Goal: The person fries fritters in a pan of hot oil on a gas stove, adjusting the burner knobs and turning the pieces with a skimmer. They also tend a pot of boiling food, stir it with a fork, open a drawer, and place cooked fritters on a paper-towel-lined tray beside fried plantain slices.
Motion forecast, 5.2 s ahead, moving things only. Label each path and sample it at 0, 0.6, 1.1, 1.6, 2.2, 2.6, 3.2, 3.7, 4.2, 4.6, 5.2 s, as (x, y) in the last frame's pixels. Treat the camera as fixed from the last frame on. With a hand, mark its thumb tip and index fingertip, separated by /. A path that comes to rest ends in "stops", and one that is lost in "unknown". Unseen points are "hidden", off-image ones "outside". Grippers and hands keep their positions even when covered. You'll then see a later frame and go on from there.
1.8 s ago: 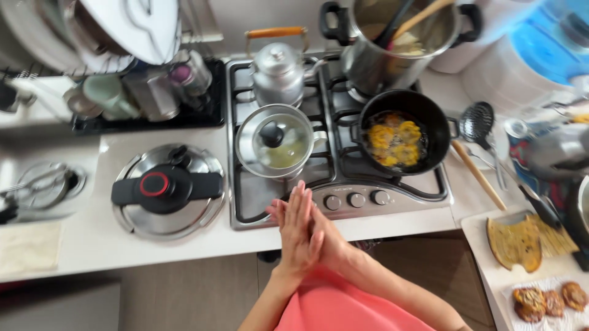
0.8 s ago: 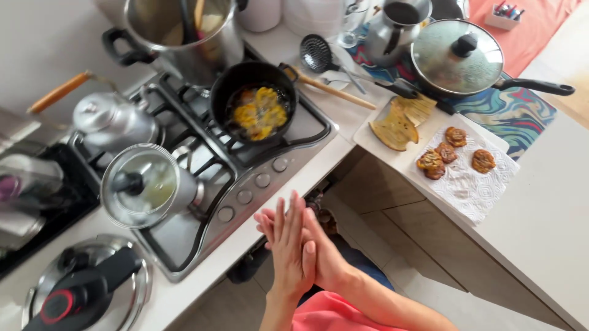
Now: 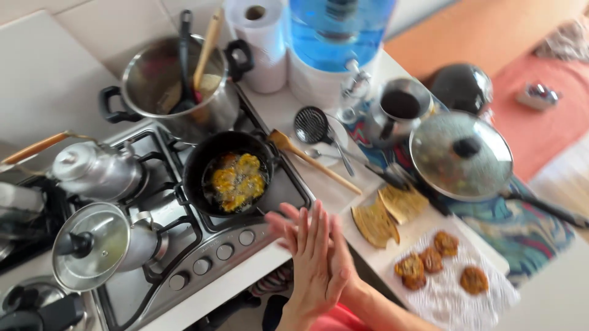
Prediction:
left hand: (344, 268)/(319, 214) (344, 250)/(343, 251) (342, 242)/(300, 213) (370, 278)/(378, 250) (385, 266)/(369, 252) (297, 275)/(267, 260) (238, 274)/(243, 287) stops
right hand: (312, 252)/(296, 214) (320, 258)/(314, 263) (368, 212)/(312, 210) (390, 296)/(363, 306) (335, 280)/(333, 284) (280, 279)/(269, 250) (285, 244)/(295, 251) (284, 248)/(295, 255) stops

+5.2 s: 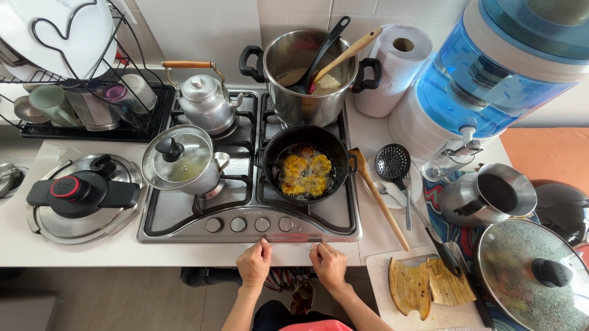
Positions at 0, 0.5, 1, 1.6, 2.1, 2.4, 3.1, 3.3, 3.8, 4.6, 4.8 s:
metal fork: (409, 208) (409, 208) (409, 208) (409, 208) (409, 208) (409, 208) (409, 208) (409, 208) (409, 208) (420, 191) (421, 190)
right hand: (313, 245)/(320, 256) (314, 245)/(321, 256) (313, 245)/(319, 257) (312, 245)/(320, 256) (312, 246)/(319, 257) (313, 246)/(319, 256) (312, 246)/(319, 257) (312, 245)/(319, 257) (401, 215)/(397, 218) (411, 200)/(420, 198) (415, 200)/(419, 202)

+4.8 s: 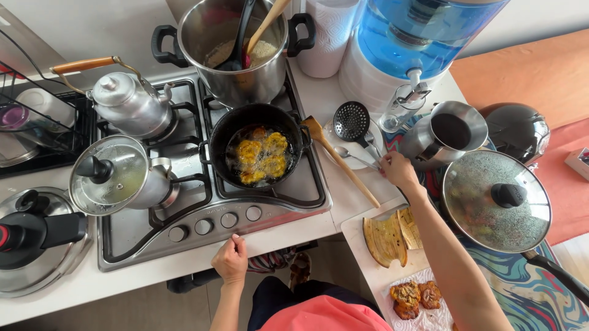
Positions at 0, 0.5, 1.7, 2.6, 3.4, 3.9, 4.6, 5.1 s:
black slotted skimmer: (376, 156) (380, 167) (313, 164) (268, 174) (249, 190) (265, 178) (221, 198) (243, 188)
metal fork: (379, 152) (356, 158) stops
left hand: (235, 235)/(238, 248) (236, 235)/(238, 246) (238, 236)/(241, 247) (239, 234)/(241, 248) (229, 232)/(212, 223) (232, 228)/(230, 234) stops
right hand: (379, 160)/(383, 162) (387, 167)/(388, 162) (355, 190)/(346, 160) (320, 186)/(312, 164) (325, 190)/(309, 166) (338, 163)/(339, 161) (311, 205)/(308, 199) (348, 180)/(345, 176)

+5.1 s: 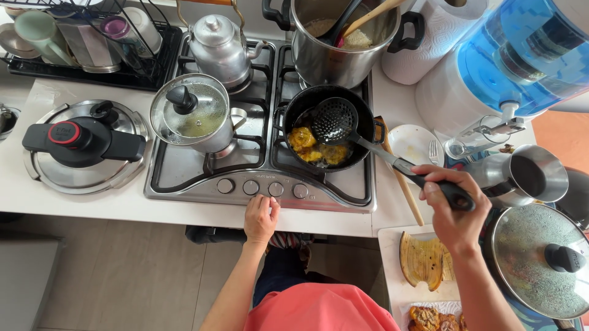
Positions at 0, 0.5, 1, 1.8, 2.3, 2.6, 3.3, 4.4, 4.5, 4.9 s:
black slotted skimmer: (379, 151) (376, 152) (365, 151) (344, 171) (343, 185) (346, 183) (347, 188) (392, 196) (426, 222) outside
small browned fritter: (323, 124) (323, 124) (323, 124) (299, 136) (299, 143) (300, 146) (298, 146) (322, 141) (349, 150) (448, 249)
right hand: (429, 183)/(429, 179) (398, 193)/(400, 186) (397, 183)/(398, 176) (379, 234)/(379, 229) (374, 250)/(372, 244) (374, 246)/(374, 241) (387, 258)/(387, 257) (458, 268)/(457, 258) (502, 312)/(499, 300) outside

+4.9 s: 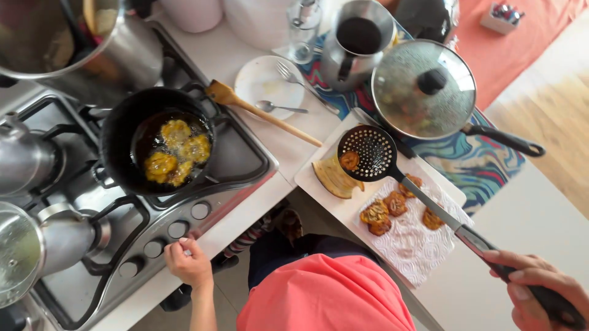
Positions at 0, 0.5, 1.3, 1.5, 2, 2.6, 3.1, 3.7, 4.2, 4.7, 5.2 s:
black slotted skimmer: (426, 200) (427, 185) (448, 179) (433, 168) (229, 156) (169, 178) (178, 167) (182, 160) (156, 163) (164, 169) (167, 166)
small browned fritter: (349, 160) (378, 144) (372, 149) (371, 150) (371, 150) hidden hidden hidden hidden hidden hidden
flat yellow fritter: (175, 132) (175, 132) (175, 132) (175, 132) (175, 132) (175, 132) (175, 132) (175, 132) (136, 134) (121, 149) (96, 172)
right hand: (516, 282)/(517, 270) (455, 268)/(453, 253) (542, 254)/(540, 259) (561, 241)/(551, 242) (336, 173)/(329, 169) (228, 188)/(219, 185) (222, 164)/(218, 162) (223, 149)/(217, 146) (197, 179)/(191, 172) (207, 173)/(202, 172) (219, 170)/(212, 171)

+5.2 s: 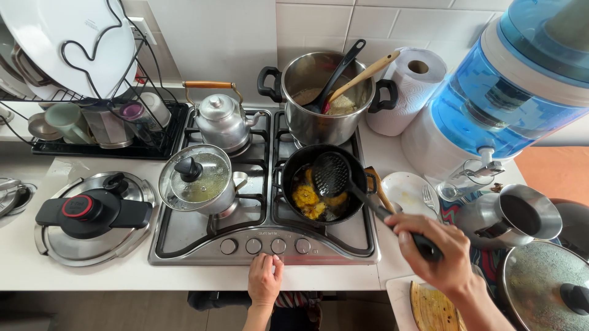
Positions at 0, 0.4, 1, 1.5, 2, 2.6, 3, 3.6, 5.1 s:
black slotted skimmer: (370, 202) (367, 211) (387, 213) (381, 207) (366, 212) (356, 211) (367, 214) (360, 208) (352, 173)
flat yellow fritter: (313, 175) (310, 182) (310, 182) (310, 182) (310, 182) (310, 182) (310, 182) (310, 182) (308, 190)
right hand: (402, 228)/(399, 225) (405, 245)/(402, 238) (432, 241)/(427, 235) (425, 232)/(420, 230) (402, 247)/(400, 243) (388, 235)/(384, 233) (402, 237)/(399, 233) (376, 234)/(376, 232) (359, 141)/(364, 152)

